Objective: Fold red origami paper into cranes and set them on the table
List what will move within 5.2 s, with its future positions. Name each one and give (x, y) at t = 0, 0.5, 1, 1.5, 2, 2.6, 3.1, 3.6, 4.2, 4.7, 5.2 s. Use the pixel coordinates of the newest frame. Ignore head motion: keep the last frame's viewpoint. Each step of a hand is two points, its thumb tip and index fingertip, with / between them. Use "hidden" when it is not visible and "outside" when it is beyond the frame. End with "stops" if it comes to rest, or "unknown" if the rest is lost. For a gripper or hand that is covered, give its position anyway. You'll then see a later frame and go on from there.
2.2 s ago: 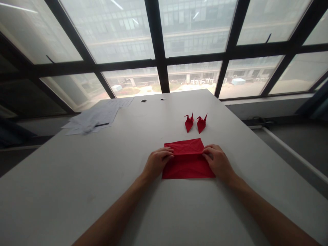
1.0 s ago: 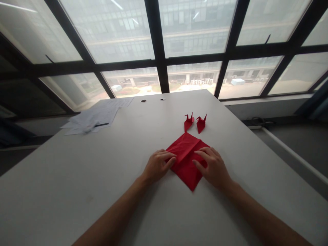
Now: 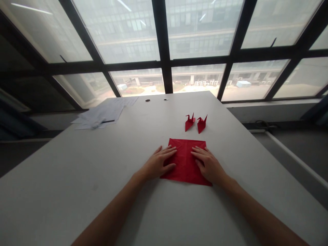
red origami paper sheet: (187, 161) (183, 163) stops
left hand: (175, 166)/(179, 150) (171, 164)/(173, 154) (168, 159)/(170, 159) (167, 158)/(169, 157) (168, 159)/(170, 152) (172, 164)/(174, 154) (170, 161)/(174, 158) (170, 159)/(173, 156) (168, 161)/(171, 152) (168, 160)/(171, 156) (166, 155)/(169, 155)
right hand: (198, 160)/(190, 153) (192, 163)/(189, 154) (193, 162)/(189, 155) (194, 159)/(190, 158) (194, 158)/(190, 158) (194, 159)/(189, 157) (195, 157)/(191, 157) (191, 163)/(189, 156) (193, 162)/(188, 153) (193, 161)/(188, 155) (195, 155)/(193, 156)

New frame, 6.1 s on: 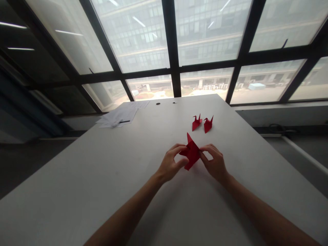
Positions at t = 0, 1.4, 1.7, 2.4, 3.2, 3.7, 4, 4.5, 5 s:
red origami paper sheet: (191, 152) (187, 163) (187, 162) (183, 160) (189, 156) (189, 155) (189, 154) (189, 154) (186, 158)
left hand: (188, 156)/(190, 152) (188, 159)/(188, 154) (188, 157)/(186, 151) (181, 149)/(178, 147) (189, 159)/(187, 149) (189, 158)/(188, 154) (188, 158)/(186, 150) (176, 145)/(181, 146) (185, 156)/(182, 147)
right hand: (200, 152)/(198, 152) (195, 155)/(193, 149) (194, 157)/(193, 146) (189, 173)/(184, 163) (196, 153)/(198, 141) (196, 152)/(198, 141) (196, 154)/(196, 143) (197, 151)/(198, 146) (195, 154)/(196, 152)

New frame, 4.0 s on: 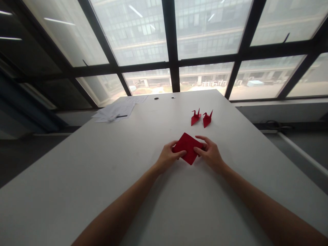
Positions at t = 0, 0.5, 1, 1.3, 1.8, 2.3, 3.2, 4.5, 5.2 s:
red origami paper sheet: (188, 148) (188, 148) (185, 152) (186, 151) (187, 152) (190, 150) (190, 149) (191, 154) (193, 157)
left hand: (187, 152)/(185, 144) (175, 139)/(180, 140) (184, 150)/(180, 142) (183, 147)/(181, 143) (189, 154)/(183, 141) (184, 148)/(185, 145) (191, 161)/(193, 154) (187, 151)/(185, 140) (189, 157)/(194, 147)
right hand: (194, 148)/(195, 137) (195, 145)/(196, 140) (194, 148)/(195, 146) (192, 149)/(193, 144) (194, 149)/(191, 145) (196, 150)/(193, 145) (194, 151)/(193, 147) (194, 148)/(194, 141) (197, 150)/(194, 143)

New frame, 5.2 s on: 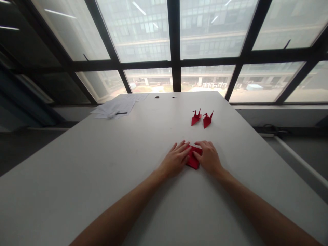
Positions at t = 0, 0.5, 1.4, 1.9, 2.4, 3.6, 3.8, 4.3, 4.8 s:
red origami paper sheet: (193, 156) (189, 157) (185, 163) (182, 165) (189, 157) (184, 159) (182, 160) (185, 163) (186, 162)
left hand: (188, 156)/(193, 147) (193, 163)/(191, 147) (182, 169)/(182, 153) (183, 171)/(183, 154) (187, 175)/(191, 161) (187, 172)/(186, 156) (184, 165)/(179, 150) (181, 165)/(183, 156) (182, 168)/(185, 155)
right hand: (196, 150)/(194, 143) (192, 158)/(190, 146) (189, 165)/(187, 151) (185, 170)/(181, 155) (192, 163)/(193, 150) (189, 165)/(183, 156) (189, 163)/(184, 156) (192, 163)/(186, 162) (201, 158)/(193, 149)

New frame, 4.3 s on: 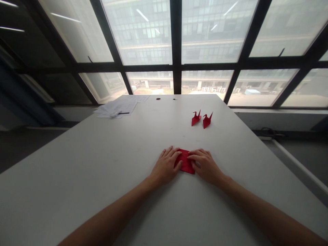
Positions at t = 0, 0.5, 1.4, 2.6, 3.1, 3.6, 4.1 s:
left hand: (181, 162)/(183, 154) (183, 166)/(185, 153) (186, 169)/(184, 151) (184, 163)/(185, 162) (182, 162)/(187, 161) (191, 176)/(191, 158) (182, 165)/(176, 150)
right hand: (192, 161)/(186, 160) (201, 156)/(193, 148) (193, 161)/(187, 150) (196, 161)/(191, 159) (197, 159)/(191, 154) (195, 161)/(190, 159) (194, 162)/(189, 160)

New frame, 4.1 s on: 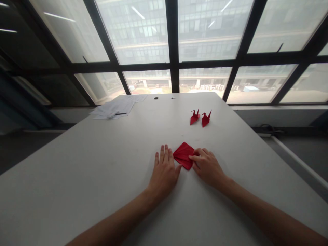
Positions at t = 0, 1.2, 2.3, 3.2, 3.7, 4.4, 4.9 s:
red origami paper sheet: (185, 156) (188, 162) (187, 163) (186, 158) stops
left hand: (182, 165)/(175, 151) (183, 167)/(186, 156) (185, 167)/(186, 156) (190, 175)/(192, 158) (186, 168)/(180, 151) (191, 176)/(188, 155) (186, 168)/(186, 155)
right hand: (194, 162)/(189, 160) (195, 157)/(196, 155) (192, 164)/(187, 163) (191, 165)/(186, 160) (191, 166)/(186, 161) (189, 167)/(186, 154) (192, 165)/(188, 150)

